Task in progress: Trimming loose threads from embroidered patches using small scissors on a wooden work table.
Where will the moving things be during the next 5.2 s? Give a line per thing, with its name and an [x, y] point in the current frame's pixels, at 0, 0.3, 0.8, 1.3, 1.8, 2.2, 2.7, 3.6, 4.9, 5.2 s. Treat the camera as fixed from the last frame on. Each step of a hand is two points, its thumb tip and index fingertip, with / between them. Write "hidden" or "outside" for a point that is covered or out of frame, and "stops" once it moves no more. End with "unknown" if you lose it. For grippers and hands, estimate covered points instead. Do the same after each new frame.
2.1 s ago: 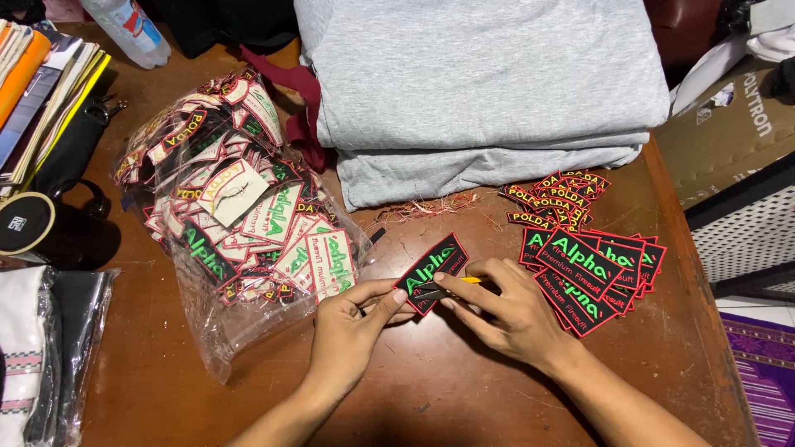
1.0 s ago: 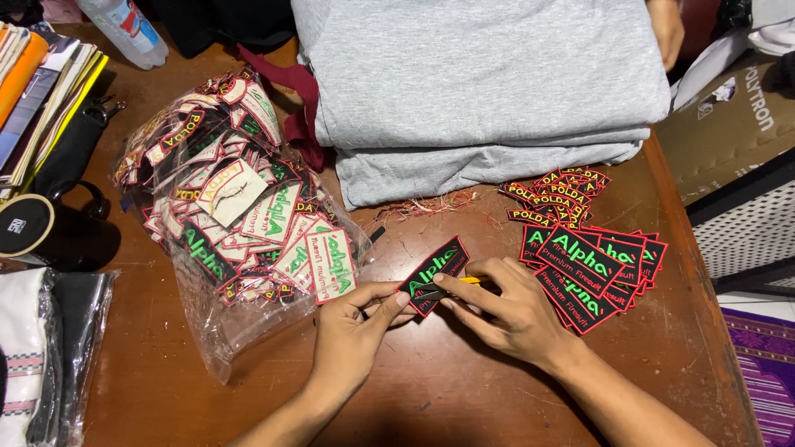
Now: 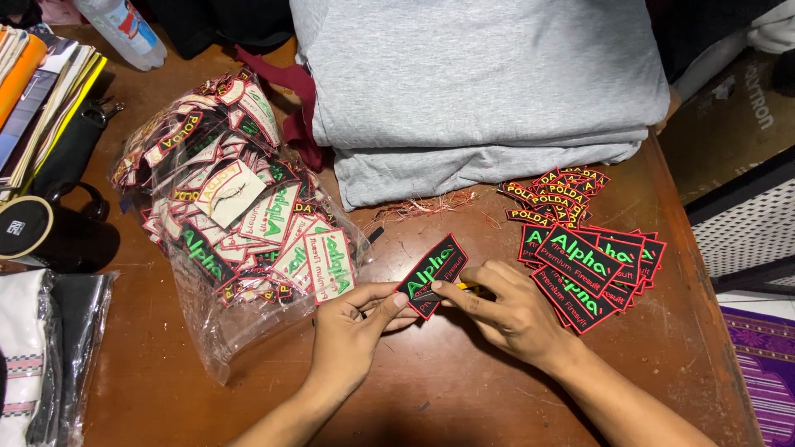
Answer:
yellow-handled thread snips: [460, 289] [458, 292] [457, 290] [457, 294] [459, 294] [461, 290] [467, 267] [487, 272] [464, 279] [455, 292]
black Alpha embroidered patch: [432, 276] [433, 276] [430, 275] [431, 283] [432, 284] [428, 275] [416, 269] [433, 278] [407, 269] [413, 271]
left hand: [402, 299]/[409, 289] [401, 298]/[407, 289] [399, 295]/[404, 285] [401, 296]/[406, 291] [403, 297]/[406, 291] [395, 290]/[399, 284] [383, 281]/[380, 280] [397, 299]/[411, 284] [397, 293]/[396, 282] [404, 298]/[408, 286]
right hand: [464, 300]/[437, 286] [460, 306]/[436, 291] [451, 306]/[436, 286] [448, 311]/[432, 292] [447, 312]/[432, 295] [454, 305]/[442, 286] [469, 278]/[459, 256] [461, 272]/[485, 292] [456, 293]/[449, 263] [448, 305]/[438, 273]

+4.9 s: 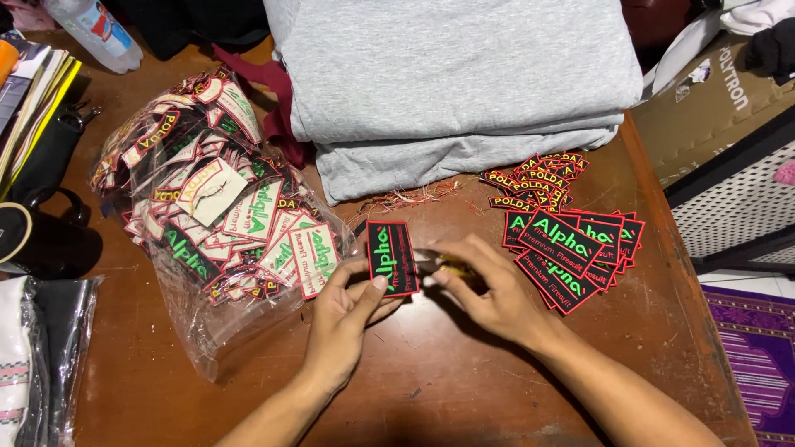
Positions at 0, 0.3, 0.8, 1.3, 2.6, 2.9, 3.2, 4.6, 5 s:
yellow-handled thread snips: [447, 264] [438, 277] [436, 276] [434, 279] [441, 273] [441, 273] [440, 275] [426, 281] [427, 280]
right hand: [439, 279]/[431, 249] [432, 290]/[420, 259] [431, 288]/[423, 257] [431, 289]/[419, 263] [435, 289]/[419, 264] [439, 288]/[419, 267] stops

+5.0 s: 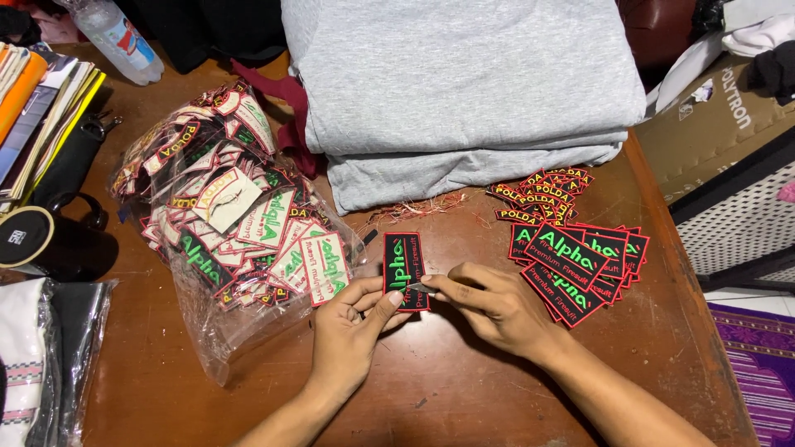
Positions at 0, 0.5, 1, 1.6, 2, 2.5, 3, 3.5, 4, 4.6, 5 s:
yellow-handled thread snips: [435, 289] [462, 261] [476, 259] [473, 265] [473, 266] [482, 257] [466, 274] [472, 269] [474, 268] [479, 264] [481, 264]
black Alpha embroidered patch: [405, 272] [401, 268] [415, 282] [416, 280] [422, 289] [420, 290] [420, 296] [419, 285] [418, 285] [420, 279] [421, 278]
left hand: [396, 298]/[399, 284] [392, 293]/[395, 281] [396, 299]/[409, 294] [397, 292]/[396, 281] [397, 294]/[396, 283] [400, 295]/[399, 291] [401, 298]/[400, 291] [383, 288]/[410, 290] [380, 298]/[407, 289] [378, 282]/[401, 284] [389, 292]/[403, 286]
right hand: [446, 298]/[428, 280] [460, 270]/[446, 238] [457, 269]/[455, 249] [449, 273]/[450, 286] [446, 277]/[467, 287] [460, 264]/[456, 261] [443, 288]/[455, 292] [453, 282]/[470, 292] [452, 280]/[459, 286] [456, 273]/[472, 284] [455, 270]/[466, 283]

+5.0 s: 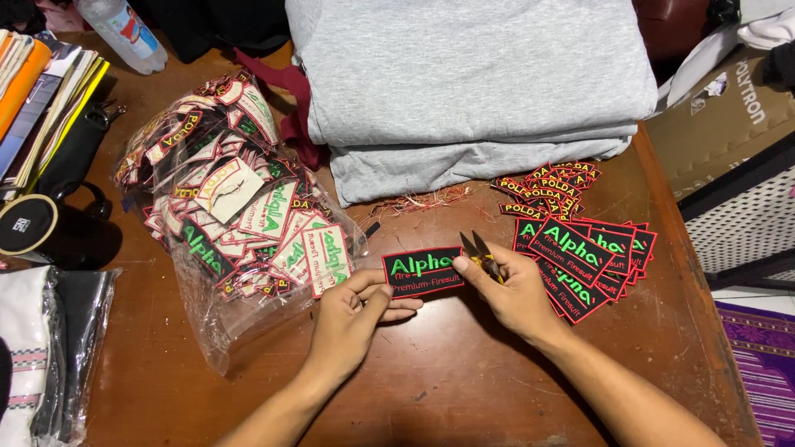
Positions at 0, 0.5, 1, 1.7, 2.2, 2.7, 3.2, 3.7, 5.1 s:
yellow-handled thread snips: [483, 258] [486, 255] [489, 254] [485, 259] [490, 254] [488, 256] [514, 246] [501, 261] [582, 197]
black Alpha embroidered patch: [422, 272] [425, 270] [428, 270] [426, 280] [431, 272] [428, 270] [410, 252] [445, 282] [527, 233]
left hand: [390, 285]/[404, 279] [390, 278]/[399, 286] [391, 290]/[403, 281] [377, 269]/[399, 281] [385, 278]/[392, 284] [399, 287]/[407, 291] [385, 276]/[391, 294] [414, 299]/[417, 316] [350, 301]/[364, 309]
right hand: [457, 264]/[468, 277] [459, 262]/[473, 274] [462, 259]/[470, 270] [458, 266]/[480, 282] [465, 259]/[479, 273] [462, 261]/[484, 277] [490, 242]/[470, 238] [466, 259]/[484, 287] [544, 210]/[567, 232]

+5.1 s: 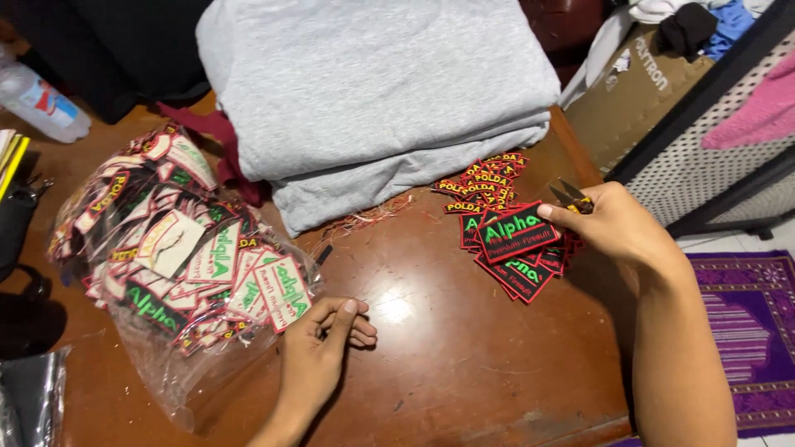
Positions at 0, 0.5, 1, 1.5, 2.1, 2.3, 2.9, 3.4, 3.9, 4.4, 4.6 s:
yellow-handled thread snips: [574, 199] [490, 244] [468, 292] [467, 305] [465, 313] [468, 324] [465, 321] [466, 316] [484, 300] [486, 292] [495, 285]
black Alpha embroidered patch: [518, 232] [576, 259] stops
black Alpha embroidered patch: [284, 292] [284, 292] [284, 292] [324, 263] [322, 256] [347, 294] [395, 301] [406, 342] [430, 305] [439, 322] [444, 328]
left hand: [351, 304]/[365, 312] [356, 348]/[350, 361] [337, 273]/[323, 253] [354, 297]/[332, 264] [303, 270]/[303, 242] [337, 304]/[334, 294] [380, 325]/[392, 332] [412, 309]/[406, 300] [390, 296]/[398, 271] [431, 317]/[438, 308] [436, 323]/[444, 313]
right hand: [538, 212]/[561, 232] [469, 244]/[464, 228] [468, 296]/[452, 279] [464, 300]/[448, 288] [463, 309]/[451, 297] [454, 309]/[444, 305] [453, 314]/[443, 307] [454, 308]/[447, 303] [449, 303]/[470, 315] [450, 304]/[448, 283] [453, 292]/[454, 296]

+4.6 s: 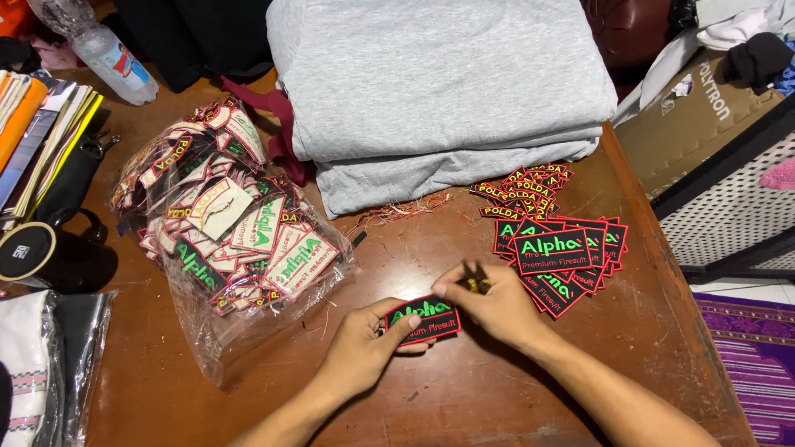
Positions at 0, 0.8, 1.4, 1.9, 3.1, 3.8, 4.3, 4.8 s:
yellow-handled thread snips: [476, 281] [471, 286] [489, 273] [483, 279] [483, 279] [467, 291] [475, 283] [491, 271]
black Alpha embroidered patch: [422, 320] [414, 315] [426, 291] [422, 298] [423, 307] [406, 296] [414, 300] [427, 278]
left hand: [420, 319]/[428, 310] [396, 295]/[412, 317] [365, 276]/[390, 276] [372, 283]/[375, 299] [365, 279]/[371, 293] [393, 297]/[403, 287] [399, 301]/[409, 293] [386, 294]/[391, 286]
right hand: [436, 289]/[438, 293] [434, 295]/[439, 300] [450, 275]/[456, 283] [446, 281]/[451, 288] [446, 286]/[450, 291] [431, 318]/[434, 309] [436, 295]/[442, 303] [452, 273]/[457, 284]

